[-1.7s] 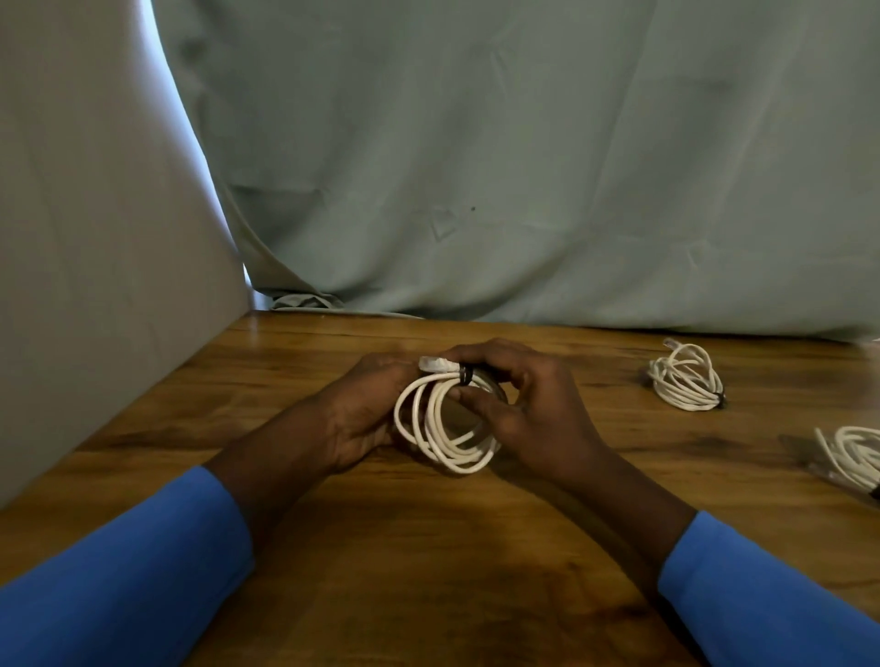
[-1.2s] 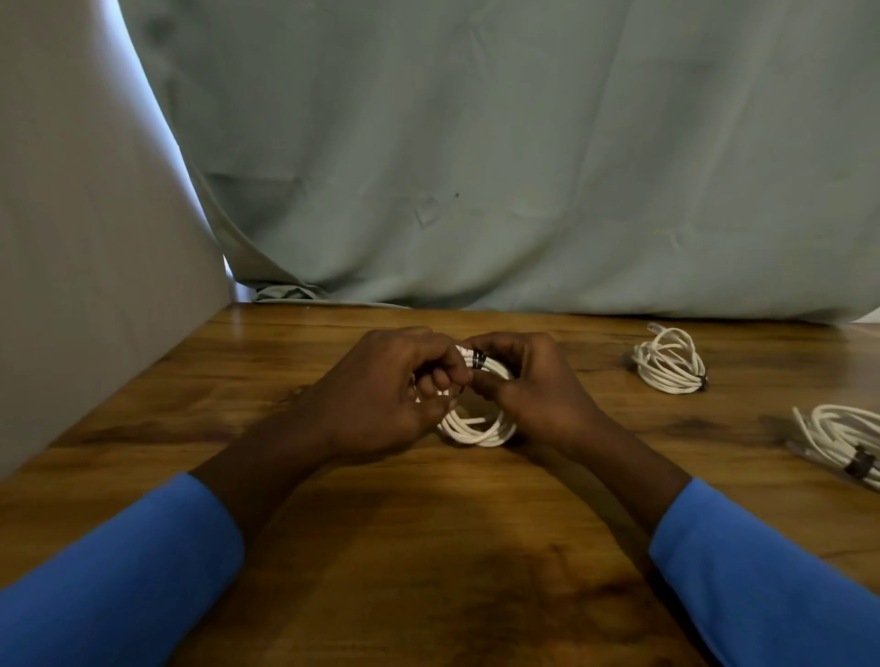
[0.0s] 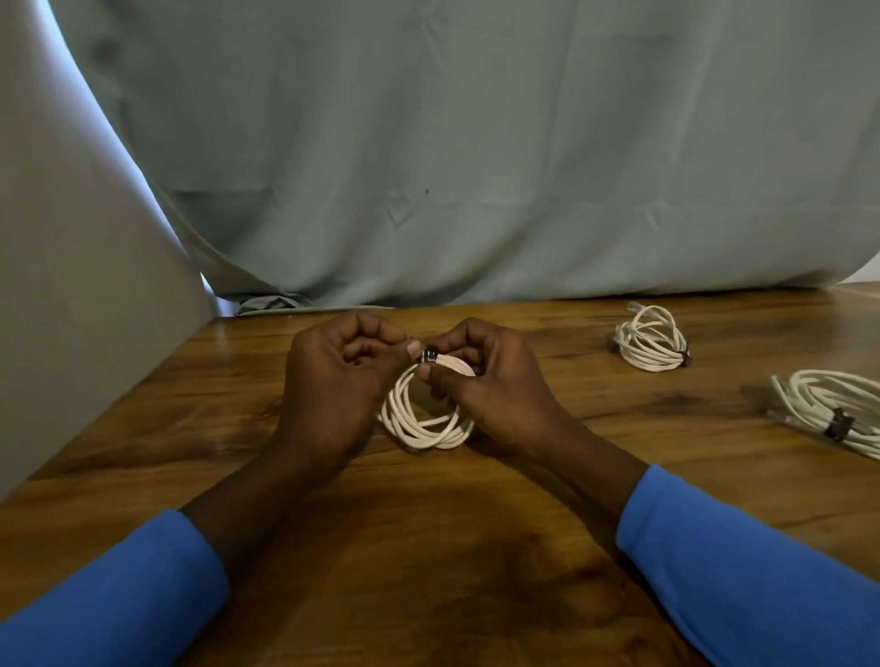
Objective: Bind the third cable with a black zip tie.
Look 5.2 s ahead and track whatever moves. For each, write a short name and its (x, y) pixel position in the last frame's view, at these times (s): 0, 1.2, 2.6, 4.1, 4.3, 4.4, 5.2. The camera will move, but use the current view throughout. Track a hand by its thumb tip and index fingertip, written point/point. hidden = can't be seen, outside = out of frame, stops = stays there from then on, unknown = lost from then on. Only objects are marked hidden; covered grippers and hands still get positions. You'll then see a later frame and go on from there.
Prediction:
coiled white cable with black tie: (428, 402) (431, 376) (429, 388) (436, 390) (439, 392) (438, 393) (445, 353)
left hand: (414, 347)/(400, 337) (414, 346)/(412, 329) (403, 359)/(406, 346) (422, 357)/(420, 336) (424, 355)/(421, 345) (427, 357)/(425, 346) (426, 335)/(431, 322)
right hand: (421, 372)/(431, 359) (422, 353)/(424, 329) (426, 362)/(415, 341) (423, 355)/(421, 336) (429, 358)/(430, 342) (430, 353)/(430, 341) (440, 330)/(447, 308)

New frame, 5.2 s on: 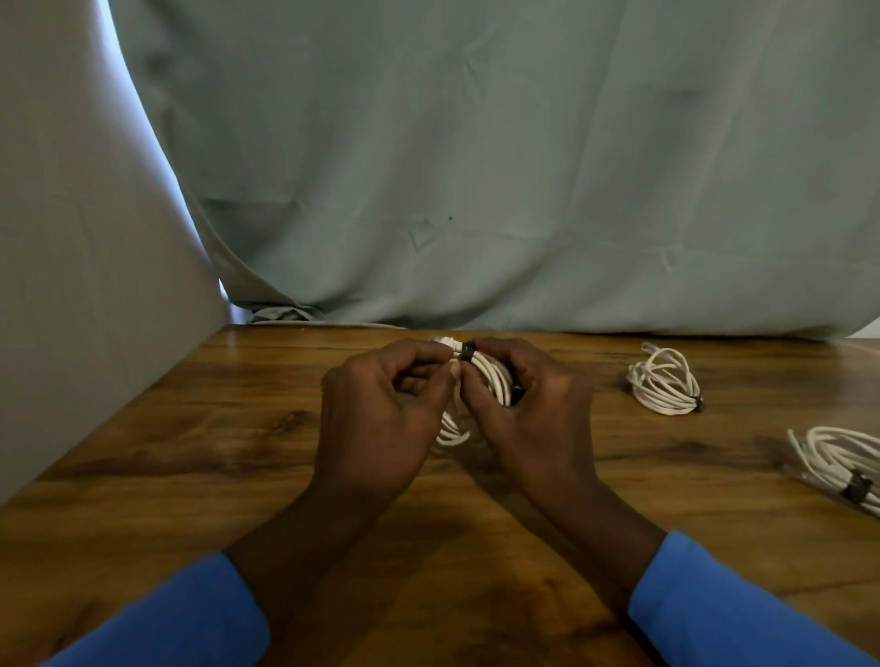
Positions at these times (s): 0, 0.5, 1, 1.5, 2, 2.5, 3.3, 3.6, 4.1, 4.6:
coiled white cable with black tie: (469, 385) (466, 380) (444, 386) (451, 383) (457, 386) (453, 387) (445, 404) (448, 407) (445, 407) (446, 424)
left hand: (452, 365)/(458, 353) (438, 361)/(445, 363) (431, 376)/(433, 370) (436, 376)/(435, 368) (443, 360)/(443, 367) (430, 368)/(433, 371) (443, 383)/(446, 379) (443, 388)/(449, 388) (451, 380)/(452, 370) (461, 397)/(469, 366)
right hand: (466, 361)/(473, 339) (459, 368)/(466, 339) (446, 380)/(448, 342) (441, 377)/(444, 350) (455, 372)/(457, 342) (449, 372)/(446, 348) (453, 383)/(448, 363) (456, 388)/(449, 370) (462, 381)/(459, 370) (462, 388)/(460, 380)

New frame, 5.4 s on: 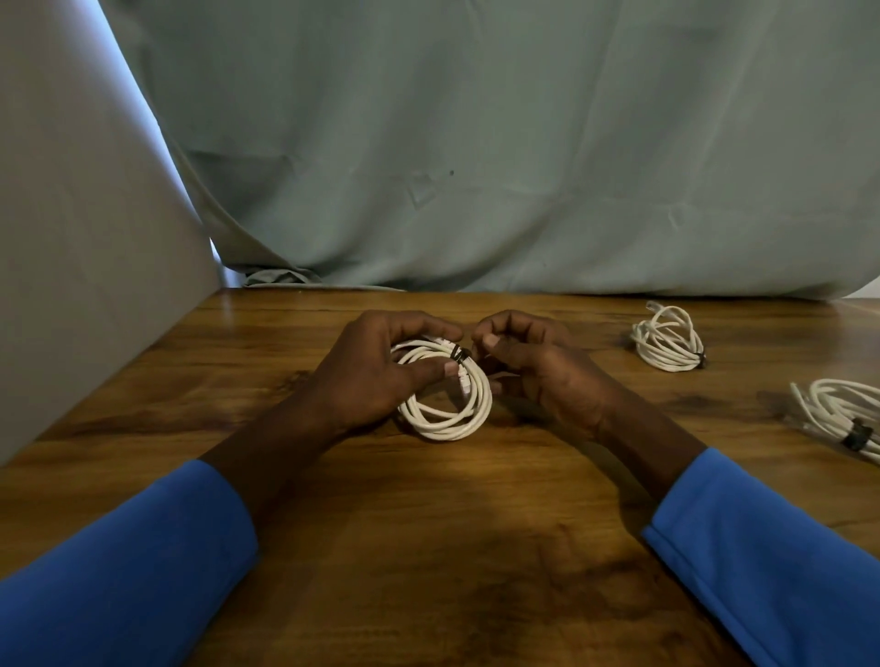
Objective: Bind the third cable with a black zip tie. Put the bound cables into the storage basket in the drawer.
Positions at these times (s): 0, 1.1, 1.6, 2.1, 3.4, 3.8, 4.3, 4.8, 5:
coiled white cable with black tie: (443, 389) (451, 386) (543, 420) (727, 427) (775, 450) (829, 452) hidden hidden hidden
coiled white cable with wide black strap: (840, 418) (840, 418) (840, 418) (840, 418) (847, 414) outside hidden outside outside
left hand: (452, 368)/(459, 333) (460, 361)/(462, 334) (556, 375)/(543, 336) (672, 452)/(648, 396) (872, 490)/(825, 414) outside unknown
right hand: (482, 341)/(475, 343) (471, 353)/(467, 328) (573, 385)/(573, 385) (781, 405)/(786, 422) (868, 453)/(863, 444) outside unknown

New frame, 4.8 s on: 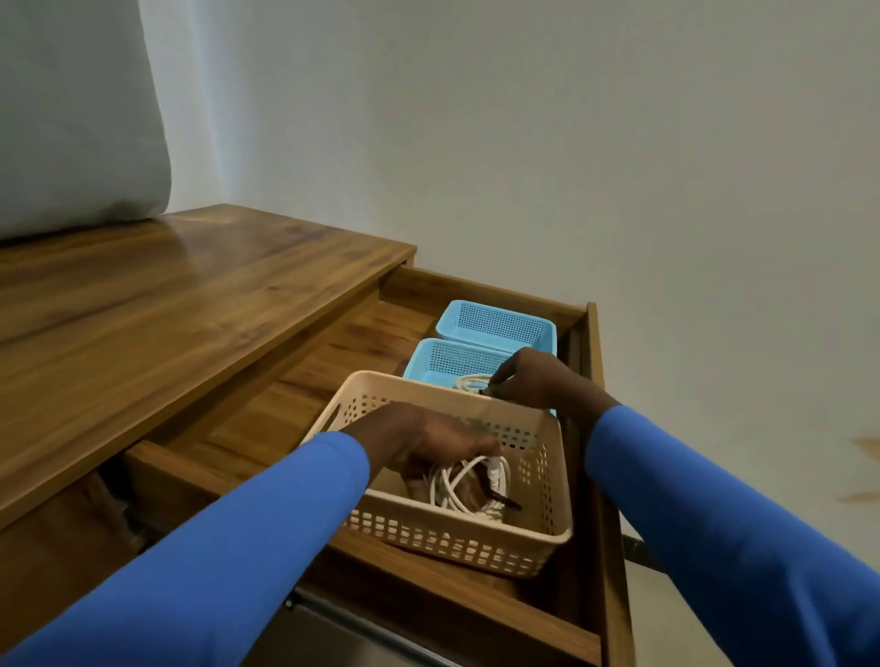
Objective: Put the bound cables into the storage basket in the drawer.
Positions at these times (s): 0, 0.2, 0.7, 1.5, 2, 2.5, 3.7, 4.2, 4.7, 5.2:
coiled white cable with black tie: (470, 488) (495, 496) (488, 490) (488, 490) (488, 490) (488, 490) (488, 490) (488, 490) (488, 490) hidden
small white cable coil with black tie: hidden hidden hidden hidden outside (211, 267) (534, 342) (544, 361) (544, 361) hidden
wooden drawer: (399, 440) (399, 440) (399, 440) (399, 440) (399, 440) (399, 440) (399, 440) (429, 466) (372, 433) (281, 385)
left hand: (494, 453)/(484, 487) (548, 456)/(518, 483) (533, 441)/(494, 442) outside outside (216, 320)/(197, 295) (575, 344)/(534, 333) (662, 661)/(644, 489) (429, 555)/(363, 398) (179, 443)/(104, 393)
right hand: (487, 390)/(492, 386) (493, 386)/(499, 382) (499, 359)/(501, 357) outside outside (338, 378)/(361, 342) (533, 406)/(542, 395) (587, 486)/(591, 458) (443, 418)/(451, 401) (223, 371)/(250, 370)

